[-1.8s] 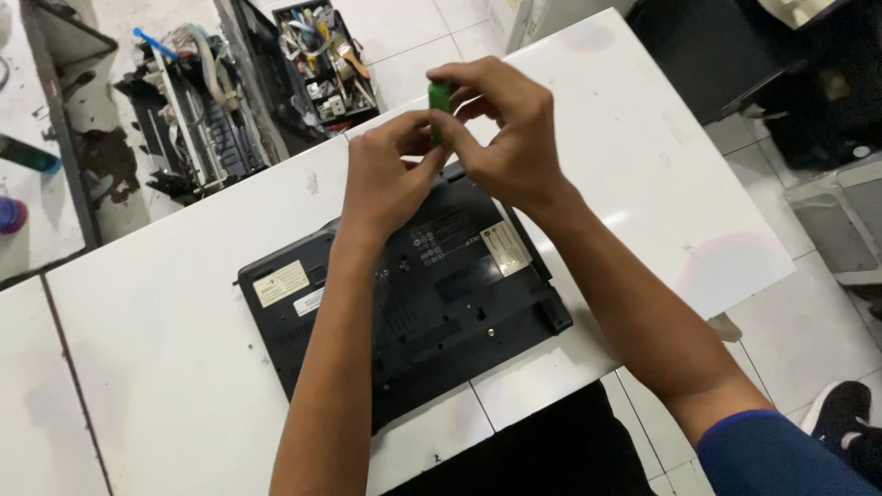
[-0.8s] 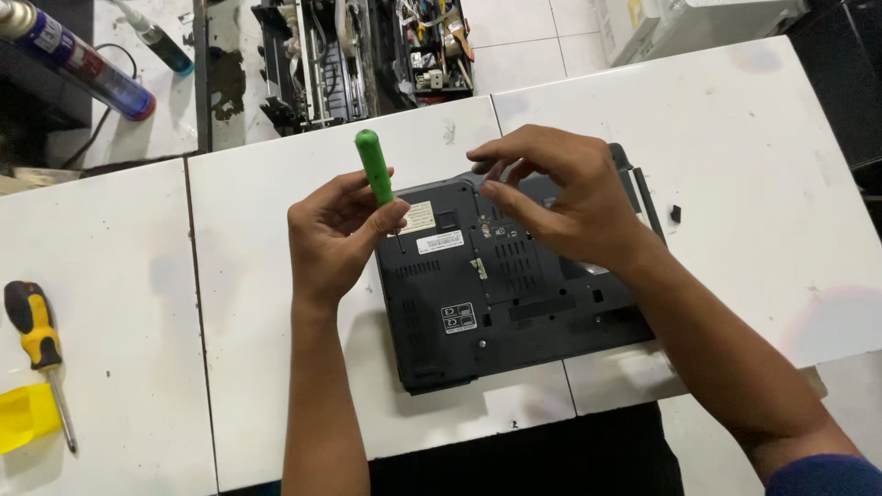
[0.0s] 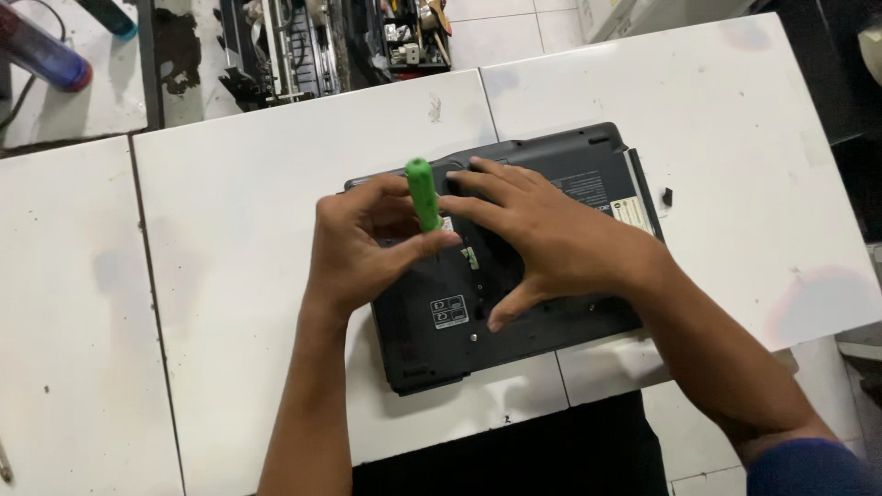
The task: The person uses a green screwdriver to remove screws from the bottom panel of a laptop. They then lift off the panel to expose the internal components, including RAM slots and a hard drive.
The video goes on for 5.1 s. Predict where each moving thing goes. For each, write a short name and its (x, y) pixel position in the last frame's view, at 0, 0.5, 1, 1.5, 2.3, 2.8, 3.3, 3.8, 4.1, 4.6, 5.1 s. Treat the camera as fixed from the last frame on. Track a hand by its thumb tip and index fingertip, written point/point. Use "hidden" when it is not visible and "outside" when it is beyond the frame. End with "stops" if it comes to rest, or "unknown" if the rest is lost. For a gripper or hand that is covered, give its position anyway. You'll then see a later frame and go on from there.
green-handled screwdriver: (429, 215) (452, 205) (481, 145) (494, 116) (487, 122) (488, 126) (488, 127) (485, 127) (483, 129) (481, 132) (486, 137)
left hand: (455, 245)/(429, 200) (459, 218)/(452, 196) (413, 182)/(404, 155) (403, 182)/(407, 165) (338, 168)/(358, 150) (342, 169)/(359, 152) (368, 172)/(373, 157) (378, 174)/(384, 161) (405, 168)/(408, 146) (485, 148)/(471, 113) (485, 158)/(486, 127)
right hand: (493, 335)/(433, 203) (457, 228)/(449, 151) (482, 147)/(481, 102) (501, 120)/(497, 75) (497, 123)/(495, 78) (491, 129)/(488, 85) (490, 132)/(481, 81) (485, 133)/(480, 79) (480, 132)/(476, 84) (489, 131)/(471, 86) (495, 126)/(486, 87)

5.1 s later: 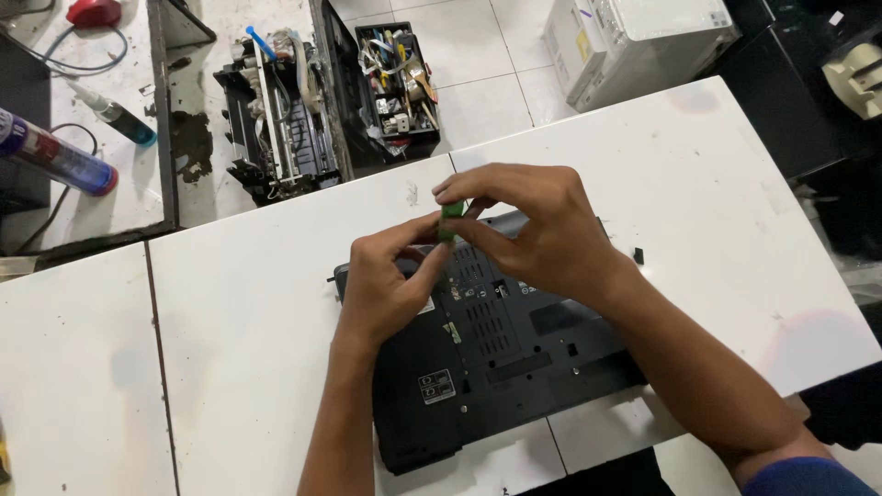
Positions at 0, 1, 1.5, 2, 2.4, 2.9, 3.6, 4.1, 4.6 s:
green-handled screwdriver: (448, 229) (420, 209) (414, 207) (410, 207) (407, 205) (410, 208) (443, 226) (450, 244) (447, 246)
left hand: (452, 243)/(452, 214) (434, 231)/(421, 199) (428, 221)/(416, 196) (425, 223)/(412, 194) (421, 221)/(406, 195) (425, 224)/(410, 198) (456, 247)/(437, 222) (469, 264)/(452, 238) (469, 264)/(451, 243)
right hand: (451, 223)/(437, 197) (455, 234)/(457, 186) (457, 261)/(432, 280) (449, 265)/(431, 282) (470, 245)/(446, 254) (462, 238)/(427, 258) (448, 234)/(429, 200) (445, 243)/(431, 227) (445, 251)/(431, 234)

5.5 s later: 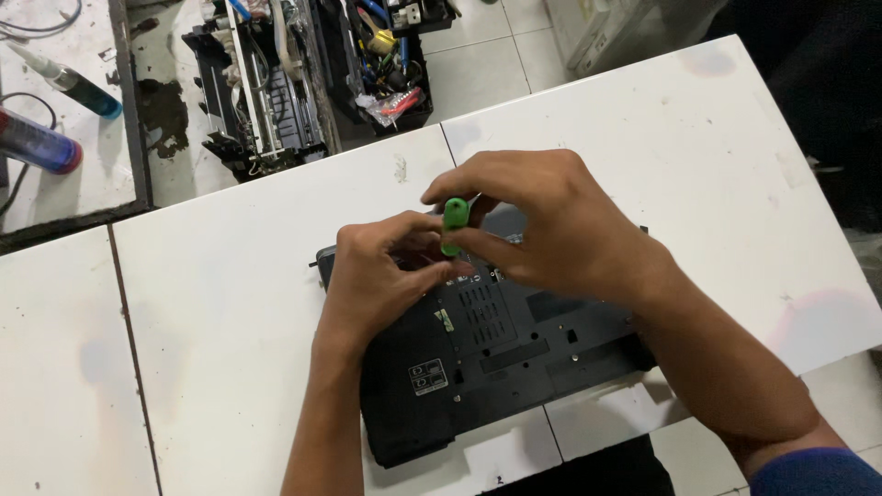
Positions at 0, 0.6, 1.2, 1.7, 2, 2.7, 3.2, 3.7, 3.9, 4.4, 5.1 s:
green-handled screwdriver: (452, 236) (455, 233) (457, 229) (466, 230) (467, 232) (465, 230) (469, 227) (469, 229) (467, 226) (476, 219) (480, 222)
left hand: (471, 276)/(451, 230) (464, 266)/(450, 235) (466, 270)/(449, 239) (470, 267)/(452, 230) (472, 270)/(455, 230) (464, 268)/(459, 231) (470, 266)/(462, 228) (470, 264)/(462, 230) (464, 267)/(458, 230) (422, 283)/(441, 249) (426, 303)/(419, 311)
right hand: (447, 237)/(431, 200) (451, 256)/(425, 213) (455, 243)/(437, 198) (454, 238)/(445, 194) (459, 239)/(447, 197) (454, 234)/(448, 199) (453, 228)/(454, 199) (450, 230)/(455, 205) (452, 229)/(456, 203) (457, 219)/(468, 199) (462, 221)/(474, 208)

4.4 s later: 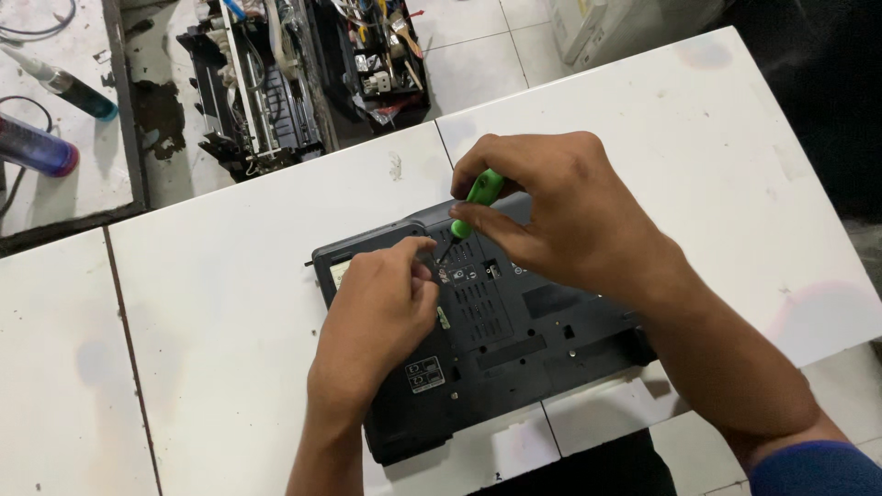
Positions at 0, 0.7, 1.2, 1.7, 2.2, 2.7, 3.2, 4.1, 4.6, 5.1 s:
green-handled screwdriver: (469, 216) (472, 219) (473, 219) (474, 215) (472, 210) (465, 223) (453, 252) (449, 258) (432, 277) (443, 274)
left hand: (418, 281)/(437, 247) (422, 301)/(416, 309) (475, 302)/(427, 295) (444, 285)/(422, 283) (426, 288)/(423, 289) (429, 285)/(437, 284) (409, 274)/(426, 279) (409, 274)/(425, 266) (434, 296)/(431, 291) (440, 301)/(427, 294)
right hand: (450, 217)/(460, 197) (455, 219)/(467, 205) (455, 216)/(462, 206) (456, 212)/(463, 202) (449, 209)/(460, 196) (444, 224)/(458, 209) (439, 256)/(447, 242) (434, 260)/(444, 246) (431, 301)/(416, 255) (417, 288)/(424, 262)

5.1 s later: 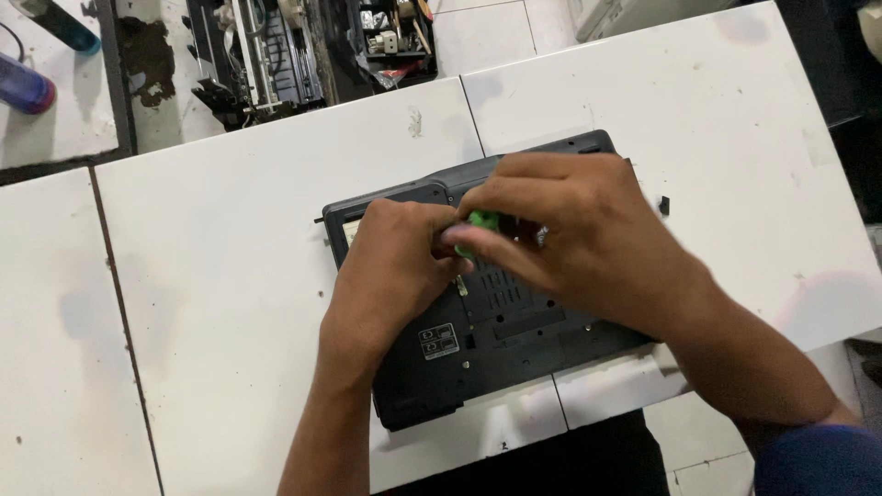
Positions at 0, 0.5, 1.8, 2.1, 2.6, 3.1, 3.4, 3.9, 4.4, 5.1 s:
green-handled screwdriver: (473, 237) (480, 230) (481, 236) (486, 237) (494, 237) (491, 241) (491, 244) (501, 229) (485, 240) (477, 232)
left hand: (461, 267)/(449, 258) (484, 260)/(458, 247) (510, 265)/(480, 228) (485, 263)/(481, 234) (506, 268)/(496, 239) (516, 266)/(460, 249) (501, 259)/(505, 246) (486, 262)/(479, 243) (514, 271)/(504, 246) (502, 260)/(448, 236)
right hand: (453, 246)/(462, 219) (471, 253)/(476, 216) (480, 256)/(475, 227) (498, 266)/(472, 213) (474, 262)/(481, 212) (491, 279)/(479, 225) (514, 253)/(485, 235) (470, 250)/(456, 225) (509, 255)/(477, 217) (475, 260)/(472, 218)

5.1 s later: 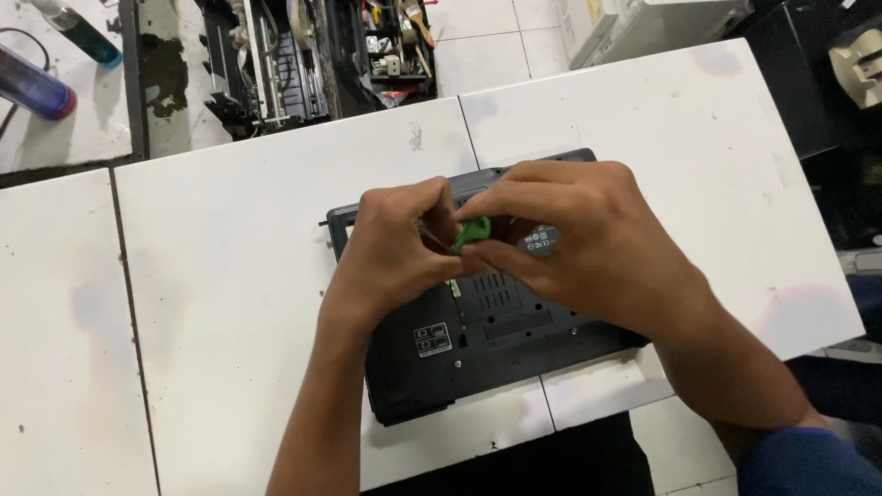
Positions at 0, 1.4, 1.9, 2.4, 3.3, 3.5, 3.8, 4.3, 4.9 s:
left hand: (492, 263)/(442, 238) (478, 260)/(469, 245) (482, 266)/(482, 238) (452, 255)/(455, 238) (471, 256)/(466, 257) (485, 262)/(442, 245) (476, 261)/(476, 240) (467, 265)/(430, 244) (455, 253)/(473, 252)
right hand: (466, 259)/(463, 219) (488, 238)/(458, 198) (478, 250)/(471, 199) (459, 266)/(444, 229) (468, 239)/(474, 201) (454, 244)/(466, 212) (466, 230)/(476, 215) (450, 254)/(459, 224) (469, 236)/(479, 222)

